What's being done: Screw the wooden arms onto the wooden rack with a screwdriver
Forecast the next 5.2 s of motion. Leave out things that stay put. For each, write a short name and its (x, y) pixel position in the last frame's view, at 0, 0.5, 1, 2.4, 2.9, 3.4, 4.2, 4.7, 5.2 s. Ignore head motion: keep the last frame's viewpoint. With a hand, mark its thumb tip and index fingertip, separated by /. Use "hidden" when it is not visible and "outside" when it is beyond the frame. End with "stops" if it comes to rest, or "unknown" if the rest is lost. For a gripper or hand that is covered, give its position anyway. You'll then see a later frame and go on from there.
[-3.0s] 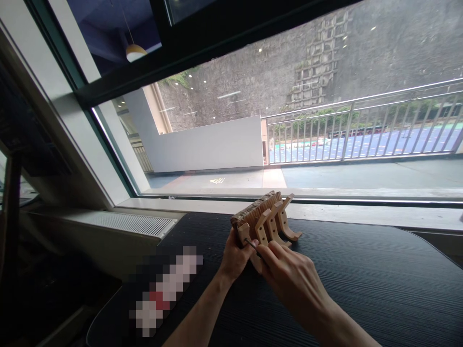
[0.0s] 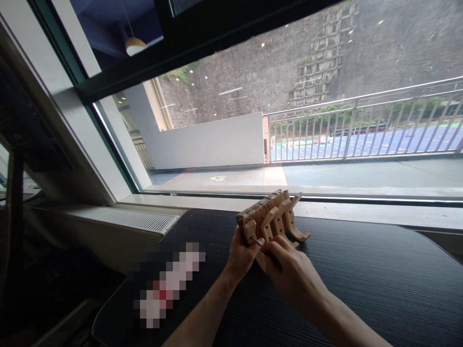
wooden rack with curved arms: (269, 224) (268, 225) (265, 227) (267, 229) (260, 224) (253, 219) (270, 246) stops
black-handled screwdriver: (263, 248) (280, 244) (276, 241) (275, 239) (259, 240) (242, 233) (242, 225) (245, 232) (240, 226)
right hand: (268, 252)/(261, 253) (277, 245)/(274, 238) (275, 244)/(273, 238) (275, 242)/(273, 238) (271, 249)/(271, 259) (255, 236)/(251, 243) (244, 213)/(250, 219) (241, 217)/(245, 219) (236, 217)/(237, 220)

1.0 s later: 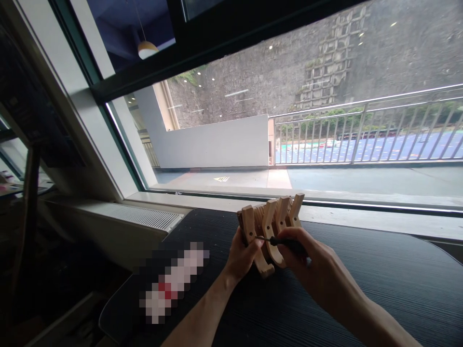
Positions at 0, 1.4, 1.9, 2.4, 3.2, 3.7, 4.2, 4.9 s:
wooden rack with curved arms: (271, 229) (272, 232) (265, 226) (259, 221) (275, 249) (278, 255) (277, 252) (280, 255)
black-handled screwdriver: (282, 244) (281, 242) (264, 243) (247, 235) (248, 227) (250, 234) (245, 228) (253, 230)
right hand: (281, 247)/(279, 241) (281, 245)/(278, 241) (276, 252)/(276, 262) (261, 238)/(256, 245) (250, 215)/(256, 221) (246, 218)/(250, 221) (242, 218)/(242, 221) (249, 215)/(256, 219)

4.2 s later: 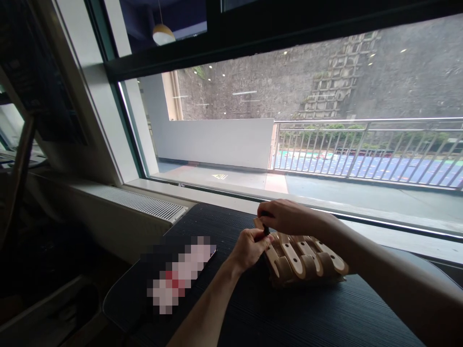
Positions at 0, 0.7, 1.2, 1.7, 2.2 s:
black-handled screwdriver: (265, 228) (272, 232) (275, 227) (271, 230) (269, 225)
left hand: (275, 238)/(272, 248) (273, 242)/(276, 245) (262, 236)/(264, 235) (262, 237)/(263, 238) (268, 238)/(269, 237)
right hand: (263, 219)/(262, 222) (270, 217)/(275, 221) (274, 214)/(279, 219) (268, 219)/(269, 223) (264, 215)/(269, 216)

